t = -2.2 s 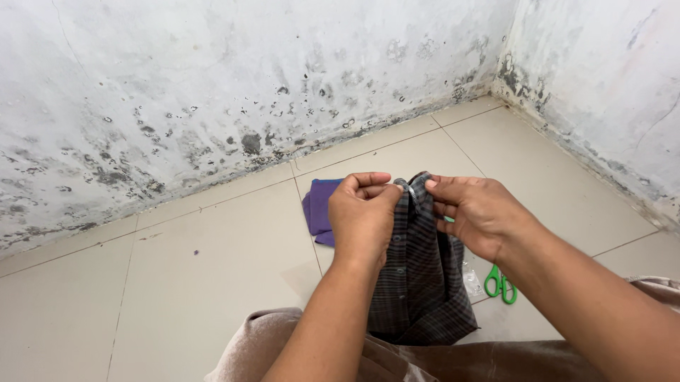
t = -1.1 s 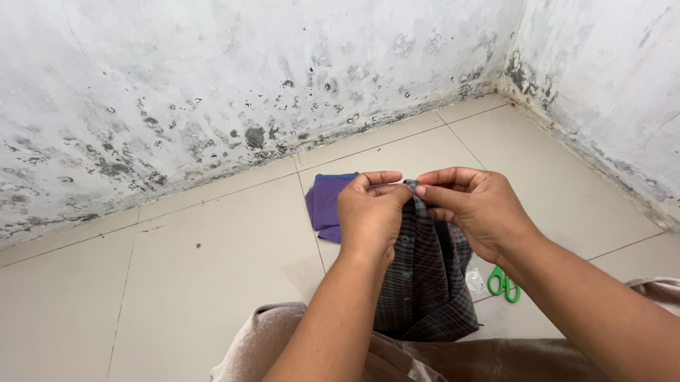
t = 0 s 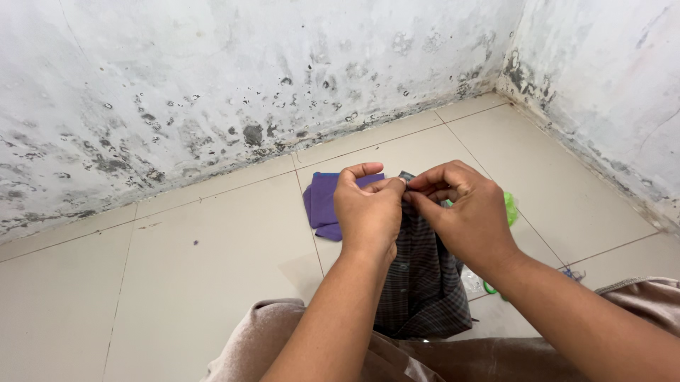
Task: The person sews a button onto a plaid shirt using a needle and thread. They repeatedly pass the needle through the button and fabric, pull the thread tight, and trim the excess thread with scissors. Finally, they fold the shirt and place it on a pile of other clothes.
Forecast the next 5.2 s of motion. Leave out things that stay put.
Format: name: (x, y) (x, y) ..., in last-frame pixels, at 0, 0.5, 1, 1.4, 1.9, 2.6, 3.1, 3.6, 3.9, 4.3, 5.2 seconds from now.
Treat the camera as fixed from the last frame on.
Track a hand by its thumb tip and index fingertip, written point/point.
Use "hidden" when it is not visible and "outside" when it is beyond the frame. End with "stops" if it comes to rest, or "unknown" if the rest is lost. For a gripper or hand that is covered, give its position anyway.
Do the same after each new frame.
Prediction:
dark plaid shirt: (420, 271) (418, 265) (420, 264) (420, 257) (421, 257) (440, 256) (434, 260) (428, 266) (427, 267) (431, 270) (426, 277)
left hand: (401, 181)/(377, 167) (403, 181)/(376, 168) (403, 179)/(373, 166) (399, 176)/(369, 161) (418, 174)/(400, 159) (427, 203)/(424, 210) (443, 196)/(430, 211) (422, 185)/(426, 189) (416, 190)/(412, 185) (424, 192)/(423, 187) (428, 204)/(425, 192)
right hand: (415, 196)/(418, 186) (423, 190)/(421, 181) (421, 182)/(419, 179) (446, 196)/(445, 190) (435, 193)/(429, 196) (476, 167)/(469, 171) (445, 177)/(443, 176) (433, 203)/(436, 195) (462, 183)/(457, 184) (443, 203)/(444, 198) (438, 210)/(436, 203)

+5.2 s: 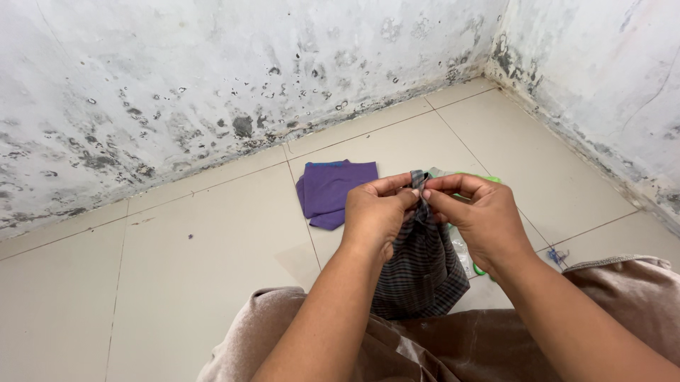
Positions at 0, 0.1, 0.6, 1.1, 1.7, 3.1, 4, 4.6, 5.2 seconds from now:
dark plaid shirt: (418, 260) (418, 259) (417, 263) (416, 265) (416, 261) (418, 260) (417, 250) (405, 234) (404, 233)
left hand: (417, 190)/(414, 178) (415, 191)/(413, 178) (419, 191)/(419, 186) (419, 187)/(416, 182) (412, 181)/(415, 177) (411, 177)/(414, 175) (400, 167)/(400, 161) (378, 147)/(376, 143) (380, 147)/(377, 141)
right hand: (427, 196)/(425, 189) (428, 197)/(426, 189) (424, 204)/(427, 194) (420, 206)/(424, 195) (422, 202)/(427, 194) (418, 199)/(422, 185) (428, 185)/(427, 175) (432, 188)/(426, 186) (446, 191)/(442, 180)

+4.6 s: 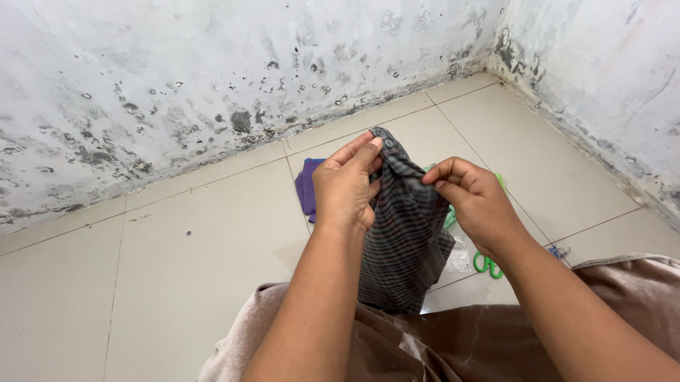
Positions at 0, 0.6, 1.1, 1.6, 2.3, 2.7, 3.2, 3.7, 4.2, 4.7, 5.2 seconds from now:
dark plaid shirt: (404, 228) (403, 227) (407, 229) (415, 235) (414, 242) (418, 247) stops
left hand: (378, 140)/(375, 136) (380, 141)/(376, 134) (395, 151)/(371, 136) (425, 174)/(413, 173) (411, 181)/(406, 180) (415, 184)/(411, 186) (412, 184)/(409, 190) (409, 180)/(405, 190) (412, 182)/(409, 190) stops
right hand: (432, 182)/(426, 181) (446, 185)/(442, 174) (429, 180)/(425, 180) (433, 176)/(430, 165) (440, 178)/(442, 169) (435, 179)/(447, 161) (426, 186)/(434, 166) (424, 188)/(432, 168) (431, 180)/(432, 169) (434, 180)/(436, 168) (424, 190)/(433, 171)

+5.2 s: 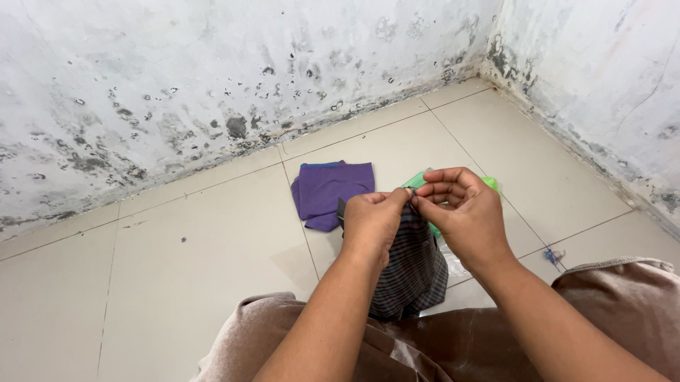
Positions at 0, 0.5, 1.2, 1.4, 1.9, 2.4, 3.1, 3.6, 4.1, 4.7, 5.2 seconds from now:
dark plaid shirt: (412, 261) (412, 264) (411, 263) (412, 263) (412, 263) (411, 264) (403, 248) (403, 239) (410, 239) (412, 239) (414, 246)
left hand: (407, 190)/(408, 201) (404, 187)/(403, 186) (403, 191)/(389, 185) (403, 190)/(388, 184) (402, 193)/(391, 187) (408, 192)/(400, 179) (396, 171)/(376, 163) (389, 175)/(371, 178) (409, 197)/(402, 200) (399, 200)/(389, 200) (408, 191)/(405, 188)
right hand: (419, 200)/(428, 181) (415, 201)/(427, 182) (420, 203)/(425, 177) (418, 206)/(420, 189) (415, 208)/(415, 195) (415, 207)/(414, 196) (427, 190)/(427, 188) (426, 186)/(426, 192) (436, 183)/(428, 181) (445, 178)/(437, 177) (432, 194)/(424, 190)

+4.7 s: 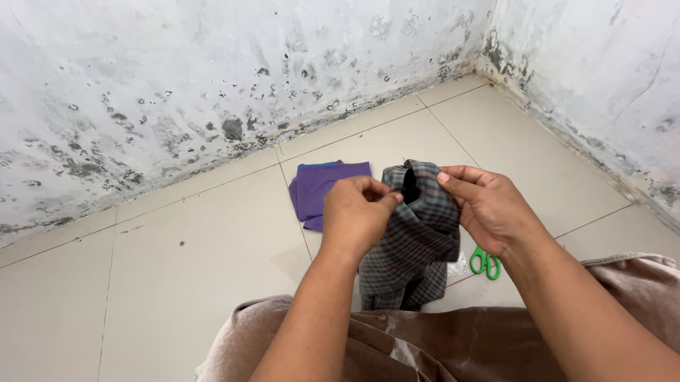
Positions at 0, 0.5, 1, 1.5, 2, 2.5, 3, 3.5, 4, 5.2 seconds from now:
dark plaid shirt: (411, 238) (413, 244) (412, 253) (409, 248) (408, 238) (412, 254) (417, 251) (415, 257) stops
left hand: (398, 198)/(388, 199) (407, 189)/(404, 186) (409, 193)/(407, 186) (393, 190)/(390, 183) (356, 170)/(356, 165) (412, 199)/(404, 181) (399, 206)/(399, 195) (412, 201)/(401, 196) (415, 201)/(406, 200) (409, 200)/(405, 196)
right hand: (444, 176)/(436, 175) (431, 192)/(423, 187) (420, 200)/(424, 194) (442, 181)/(438, 180) (441, 193)/(440, 193) (430, 195)/(439, 175) (438, 186)/(448, 175) (421, 199)/(429, 183) (422, 198)/(431, 183) (422, 201)/(429, 177)

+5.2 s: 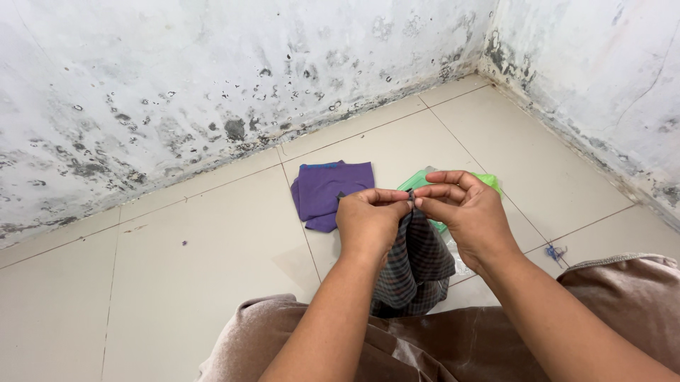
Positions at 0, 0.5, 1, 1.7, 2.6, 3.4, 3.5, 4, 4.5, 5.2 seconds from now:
left hand: (409, 201)/(405, 198) (406, 195)/(406, 197) (408, 192)/(408, 192) (407, 199)/(403, 199) (416, 215)/(408, 208) (410, 206)/(408, 204) (410, 206)/(406, 203) (408, 206)/(407, 206) (404, 194)/(405, 199) (404, 191)/(398, 191)
right hand: (422, 202)/(429, 179) (416, 207)/(426, 179) (416, 204)/(428, 178) (424, 204)/(430, 185) (429, 210)/(430, 198) (423, 209)/(432, 188) (423, 209)/(433, 189) (419, 211)/(429, 190) (416, 214)/(416, 195) (415, 207)/(427, 180)

